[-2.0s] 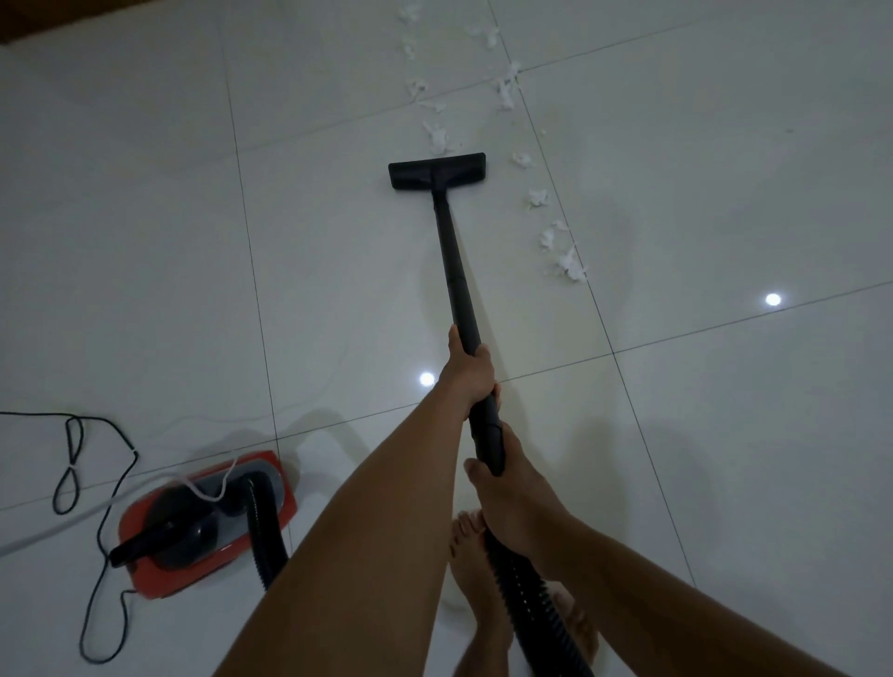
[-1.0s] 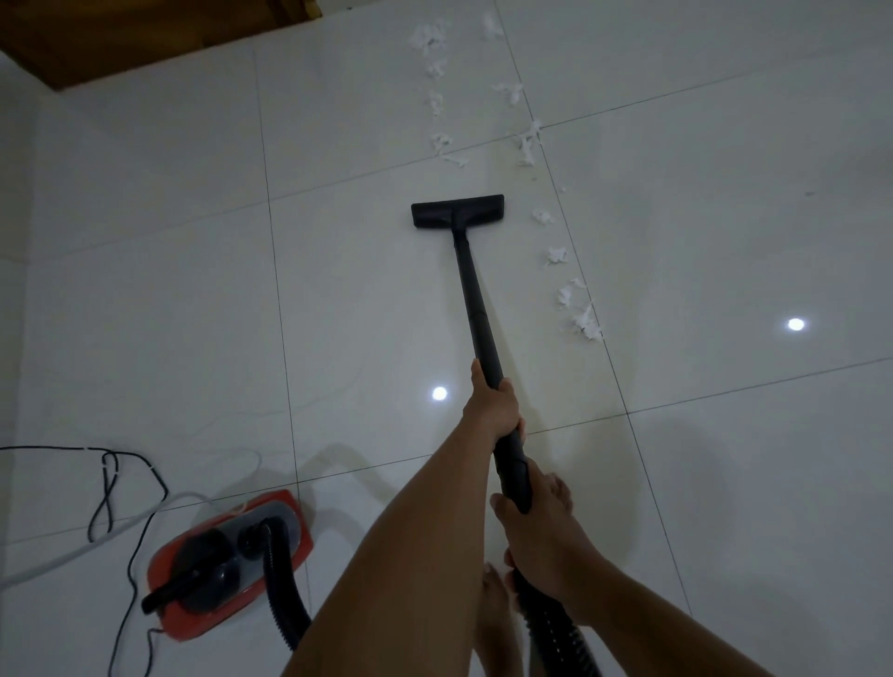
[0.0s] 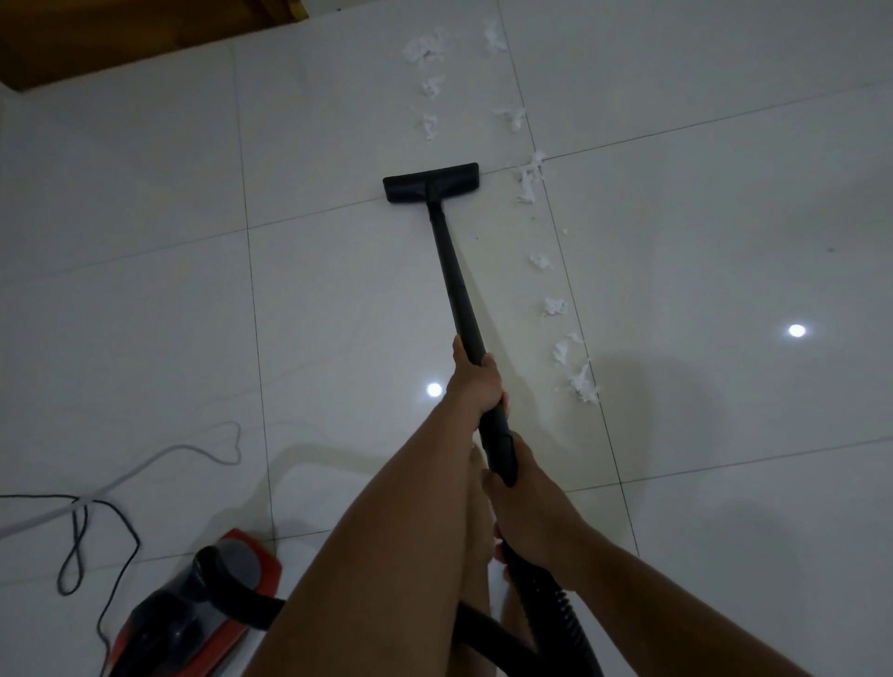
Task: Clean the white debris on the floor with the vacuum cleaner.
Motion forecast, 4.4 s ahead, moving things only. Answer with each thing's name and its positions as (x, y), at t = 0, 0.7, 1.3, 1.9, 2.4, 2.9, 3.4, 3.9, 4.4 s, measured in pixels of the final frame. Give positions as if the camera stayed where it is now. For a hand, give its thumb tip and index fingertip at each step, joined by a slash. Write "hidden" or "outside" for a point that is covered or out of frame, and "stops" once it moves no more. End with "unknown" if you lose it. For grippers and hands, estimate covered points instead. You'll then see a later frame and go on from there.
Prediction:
black vacuum wand with floor nozzle and hose: (460, 304) (471, 355) (480, 407) (442, 276) (413, 186) (411, 170) (419, 113) (424, 66) (425, 48)
left hand: (489, 359)/(461, 337) (500, 409)/(477, 387) (512, 458)/(483, 425) (473, 332)/(442, 311) (440, 243)/(415, 228) (443, 235)/(417, 223) (451, 185)/(424, 177) (452, 132)/(426, 126) (452, 115)/(427, 112)
right hand: (477, 460)/(487, 434) (496, 551)/(494, 512) (516, 649)/(510, 593) (454, 439)/(470, 389) (418, 308)/(432, 281) (414, 301)/(429, 270) (430, 228)/(428, 202) (435, 162)/(442, 147) (434, 141)/(442, 128)

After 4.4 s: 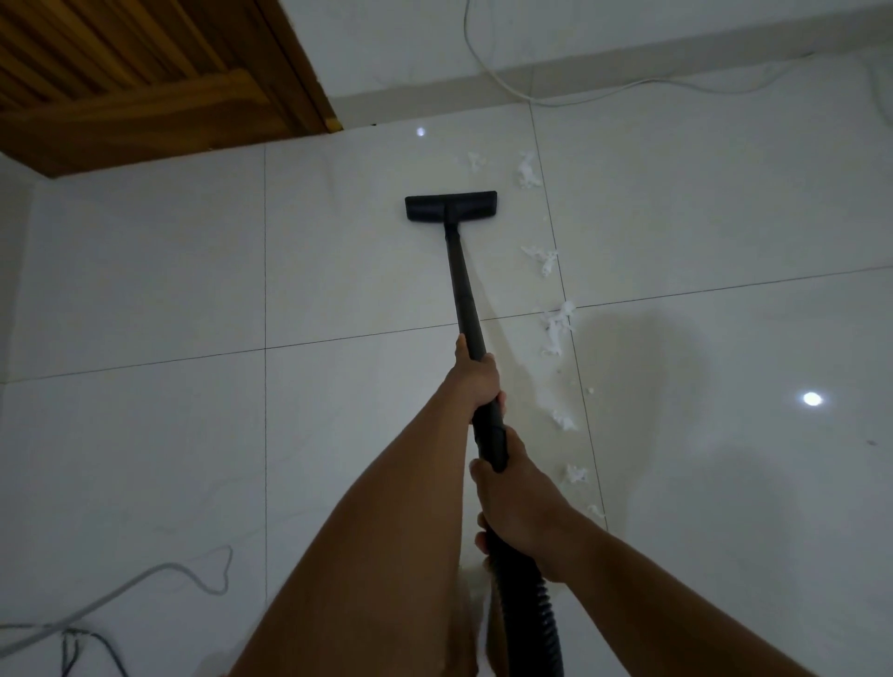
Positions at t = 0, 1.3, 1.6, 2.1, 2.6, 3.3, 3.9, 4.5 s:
black vacuum wand with floor nozzle and hose: (466, 307) (439, 184) (442, 169) (437, 181) (434, 170) (440, 213) (498, 365) (502, 505)
left hand: (488, 358)/(461, 336) (458, 237)/(436, 223) (462, 220)/(440, 206) (459, 229)/(438, 217) (455, 220)/(435, 208) (464, 267)/(441, 254) (522, 414)/(488, 384) (524, 540)/(493, 499)
right hand: (472, 463)/(480, 420) (438, 295)/(451, 278) (441, 275)/(448, 261) (436, 284)/(448, 269) (435, 274)/(448, 262) (441, 334)/(454, 314) (514, 527)/(522, 507) outside

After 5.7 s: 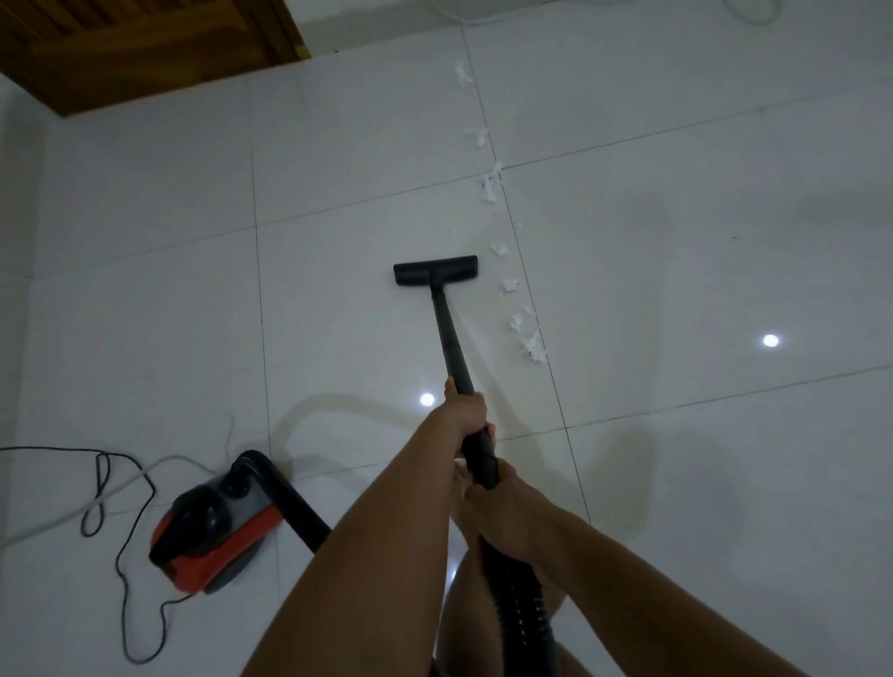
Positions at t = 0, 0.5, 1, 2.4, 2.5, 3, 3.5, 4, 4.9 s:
black vacuum wand with floor nozzle and hose: (452, 355) (437, 389) (386, 409) (430, 598) (436, 585) (428, 645) (429, 615) (439, 559) (473, 480)
left hand: (479, 398)/(452, 378) (460, 434)/(443, 408) (403, 453)/(400, 418) (436, 628)/(433, 575) (440, 613)/(437, 561) (437, 662)/(432, 602) (438, 640)/(434, 580) (450, 595)/(441, 543) (481, 524)/(467, 482)
right hand: (469, 488)/(475, 470) (441, 541)/(444, 522) (344, 560)/(358, 539) outside outside outside outside outside (423, 656)/(472, 601)

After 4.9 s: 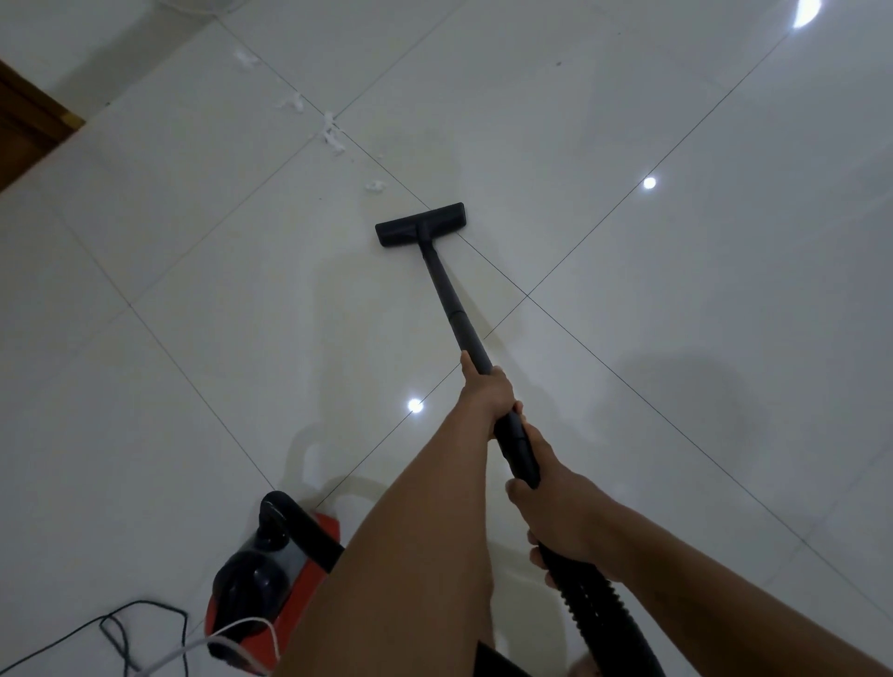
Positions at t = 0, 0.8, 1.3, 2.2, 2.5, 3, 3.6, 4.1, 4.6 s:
black vacuum wand with floor nozzle and hose: (460, 325) (501, 307) (536, 416) (502, 340) (475, 266) (409, 161) (413, 148) (455, 184) (435, 177)
left hand: (496, 370)/(463, 351) (537, 351)/(495, 336) (572, 464)/(527, 431) (538, 382)/(500, 360) (514, 308)/(478, 292) (455, 202)/(419, 206) (455, 189)/(421, 193) (497, 222)/(457, 229) (477, 214)/(441, 221)
right hand: (509, 481)/(524, 415) (577, 466)/(570, 395) (622, 649)/(611, 542) (586, 495)/(570, 425) (557, 375)/(538, 329) (487, 238)/(474, 208) (491, 217)/(474, 193) (552, 261)/(529, 234) (517, 240)/(506, 214)

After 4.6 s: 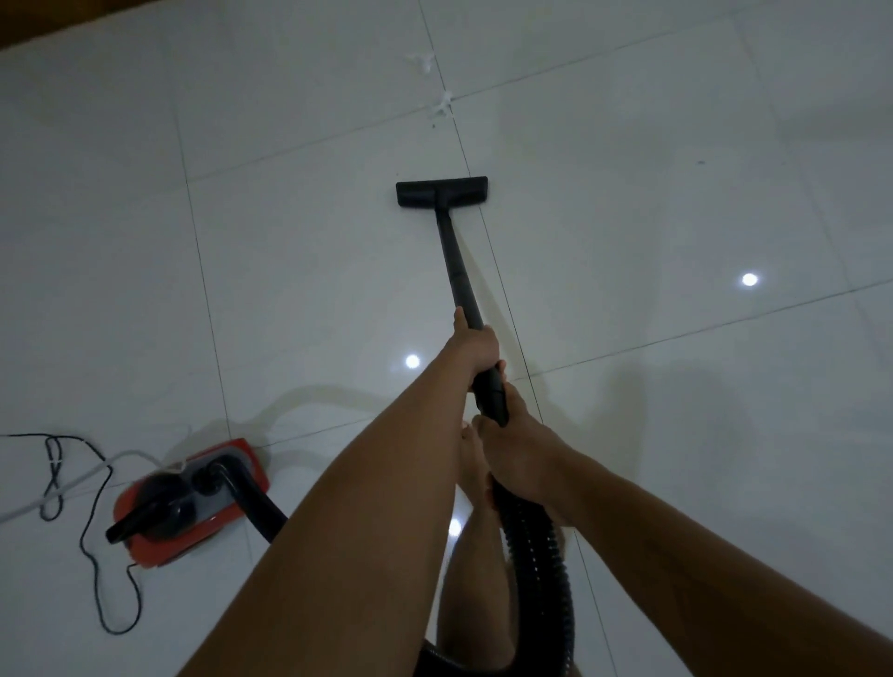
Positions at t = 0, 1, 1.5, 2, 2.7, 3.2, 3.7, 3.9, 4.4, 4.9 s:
black vacuum wand with floor nozzle and hose: (460, 285) (431, 193) (428, 158) (427, 83) (429, 56) outside outside outside outside outside
left hand: (488, 330)/(458, 308) (463, 250)/(436, 235) (458, 208)/(435, 199) (456, 143)/(432, 137) (461, 126)/(434, 123) (438, 62)/(418, 64) (418, 18)/(394, 19) (414, 10)/(390, 11) outside outside/(386, 1)
right hand: (479, 417)/(496, 370) (438, 300)/(461, 261) (440, 264)/(466, 227) (435, 169)/(458, 145) (438, 132)/(462, 113) (417, 63)/(434, 47) (396, 17)/(416, 3) (394, 12)/outside (387, 5)/outside (384, 1)/(404, 1)

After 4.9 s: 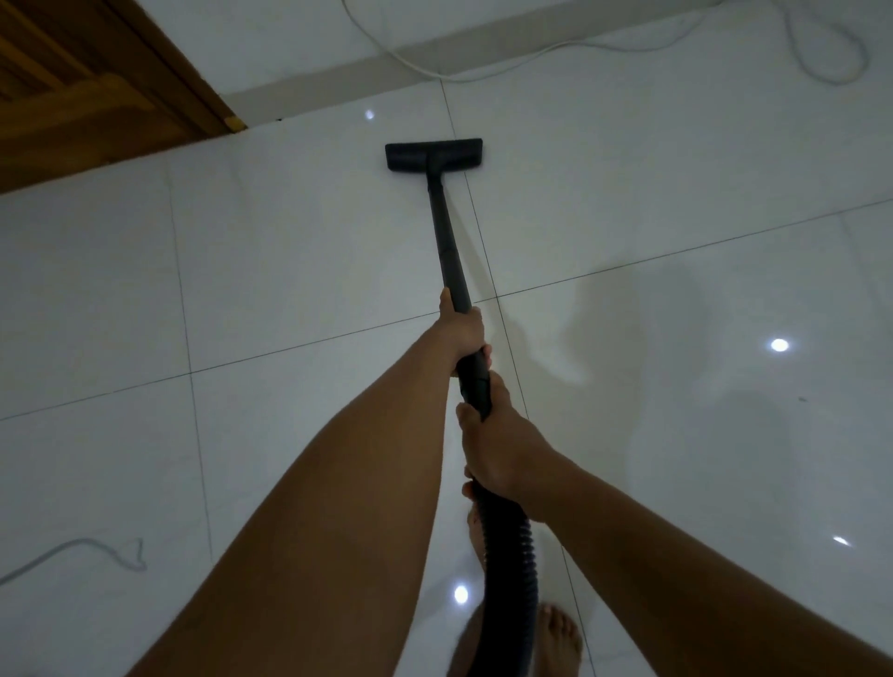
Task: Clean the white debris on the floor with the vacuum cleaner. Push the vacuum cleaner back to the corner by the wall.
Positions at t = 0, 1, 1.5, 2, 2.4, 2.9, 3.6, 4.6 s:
black vacuum wand with floor nozzle and hose: (451, 265) (497, 328) (511, 415) (540, 627) outside outside hidden hidden
left hand: (476, 311)/(445, 292) (519, 372)/(483, 346) (536, 456)/(496, 421) (574, 655)/(528, 588) outside outside outside unknown
right hand: (460, 402)/(482, 365) (523, 488)/(544, 433) (553, 637)/(562, 552) outside outside outside unknown

